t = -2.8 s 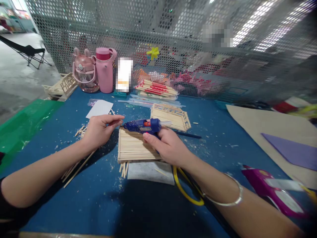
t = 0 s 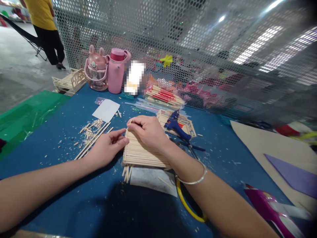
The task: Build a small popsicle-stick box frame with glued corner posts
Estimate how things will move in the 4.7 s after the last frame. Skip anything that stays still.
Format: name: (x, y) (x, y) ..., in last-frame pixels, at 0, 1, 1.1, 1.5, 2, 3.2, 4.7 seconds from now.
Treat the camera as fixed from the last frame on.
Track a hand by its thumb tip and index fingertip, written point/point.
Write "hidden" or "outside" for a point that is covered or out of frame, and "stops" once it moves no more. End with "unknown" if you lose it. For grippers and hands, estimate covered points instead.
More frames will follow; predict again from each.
wooden stick platform: (144, 151) (149, 149) (149, 149) (149, 149) (149, 150) (154, 154) (150, 147)
short wooden stick: (127, 130) (130, 125) (130, 125) (130, 125) (130, 125) (130, 125) (144, 117)
translucent white paper sheet: (153, 180) (153, 180) (153, 180) (153, 180) (153, 180) (153, 180) (151, 191)
left hand: (129, 139)/(129, 129) (129, 138)/(128, 130) (129, 138)/(127, 130) (129, 138)/(127, 130) (128, 136)/(125, 128) (125, 164)/(115, 161) (125, 140)/(124, 140)
right hand: (129, 124)/(127, 130) (150, 115)/(144, 109) (153, 118)/(145, 113) (151, 123)/(141, 112) (153, 122)/(150, 114) (201, 185)/(198, 188) (174, 185)/(157, 163)

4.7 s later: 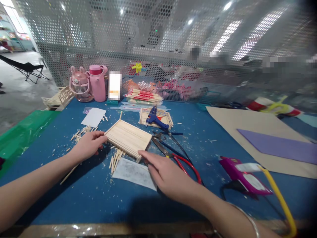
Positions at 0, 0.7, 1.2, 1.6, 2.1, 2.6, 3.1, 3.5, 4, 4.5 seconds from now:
wooden stick platform: (128, 138) (136, 142) stops
short wooden stick: (121, 116) (136, 116) (141, 119) stops
translucent white paper sheet: (135, 174) (130, 186) stops
left hand: (109, 138)/(110, 138) (120, 129)/(119, 132) (125, 124)/(123, 125) (127, 124)/(126, 126) stops
right hand: (150, 164)/(137, 151) (151, 127)/(147, 126) (141, 133)/(140, 124) (144, 120)/(142, 118) (142, 119)/(141, 123) (141, 118)/(143, 125) (146, 117)/(144, 103) (150, 116)/(141, 113) (149, 116)/(141, 117) (149, 116)/(141, 117)

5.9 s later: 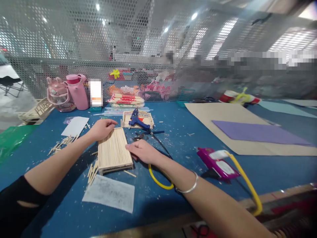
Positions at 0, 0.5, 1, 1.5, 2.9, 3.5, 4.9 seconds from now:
wooden stick platform: (114, 150) (113, 149) (113, 148) (110, 146) stops
short wooden stick: (130, 174) (128, 171) (138, 167) (131, 152) (127, 156) (127, 154) (126, 157)
left hand: (114, 124)/(116, 124) (103, 151)/(106, 146) (109, 166)/(112, 163) (127, 160)/(127, 150) (128, 161)/(127, 162) (123, 162)/(124, 161) (127, 161)/(126, 160)
right hand: (126, 144)/(134, 157) (132, 175)/(137, 175) (149, 171)/(147, 170) (133, 162)/(133, 156) (126, 159)/(128, 160) (126, 158)/(128, 162) (125, 161)/(127, 164)

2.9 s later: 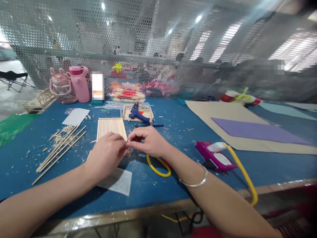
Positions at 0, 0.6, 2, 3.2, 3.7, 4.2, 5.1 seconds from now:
blue hot glue gun: (137, 113) (137, 113) (137, 113) (135, 111) (145, 105) (160, 111) (152, 134)
short wooden stick: (127, 142) (127, 142) (126, 144) (126, 143) (116, 161) (113, 162) (113, 161)
left hand: (128, 147)/(127, 148) (123, 148)/(124, 148) (127, 146)/(126, 146) (127, 146)/(128, 147) (113, 160)/(118, 160) (111, 160)/(114, 162) (109, 162)/(114, 162)
right hand: (126, 144)/(128, 145) (126, 143)/(128, 148) (125, 146)/(127, 150) (138, 119)/(137, 113) (142, 108)/(144, 107) (161, 114)/(155, 121) (153, 140)/(146, 140)

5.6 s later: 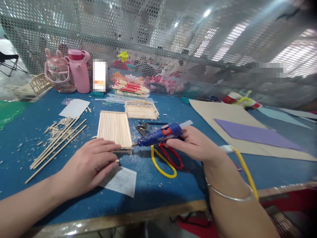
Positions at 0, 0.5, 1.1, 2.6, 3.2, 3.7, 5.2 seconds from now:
blue hot glue gun: (161, 135) (162, 134) (157, 98) (144, 106) stops
short wooden stick: (117, 161) (118, 161) (118, 161) (137, 144) (133, 145) stops
left hand: (113, 162)/(119, 162) (114, 162)/(119, 162) (114, 162)/(121, 161) (120, 150)/(122, 149) stops
right hand: (164, 142)/(155, 141) (165, 141)/(158, 142) (160, 107)/(156, 96) (136, 142)/(137, 144) (134, 143)/(135, 144) (133, 142)/(134, 143) (147, 142)/(136, 139)

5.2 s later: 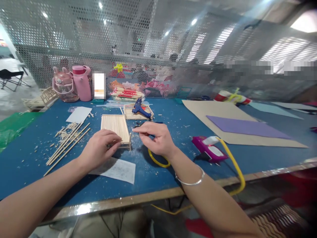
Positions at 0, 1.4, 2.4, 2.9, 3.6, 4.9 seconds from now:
wooden stick platform: (115, 130) (117, 135) (116, 135) (110, 135) (116, 139) (115, 139)
short wooden stick: (122, 111) (92, 123) (96, 120) (90, 116) (96, 121) (98, 121)
short wooden stick: (130, 137) (135, 118) (135, 119) (130, 120) (136, 125) (134, 121)
left hand: (120, 144)/(122, 143) (97, 130)/(93, 131) (99, 119)/(101, 122) (96, 119)/(98, 120) (100, 124)/(101, 126) (101, 124)/(101, 127)
right hand: (141, 135)/(132, 133) (135, 133)/(131, 127) (137, 147)/(133, 135) (125, 149)/(126, 141) (139, 133)/(138, 123) (133, 121)/(136, 125)

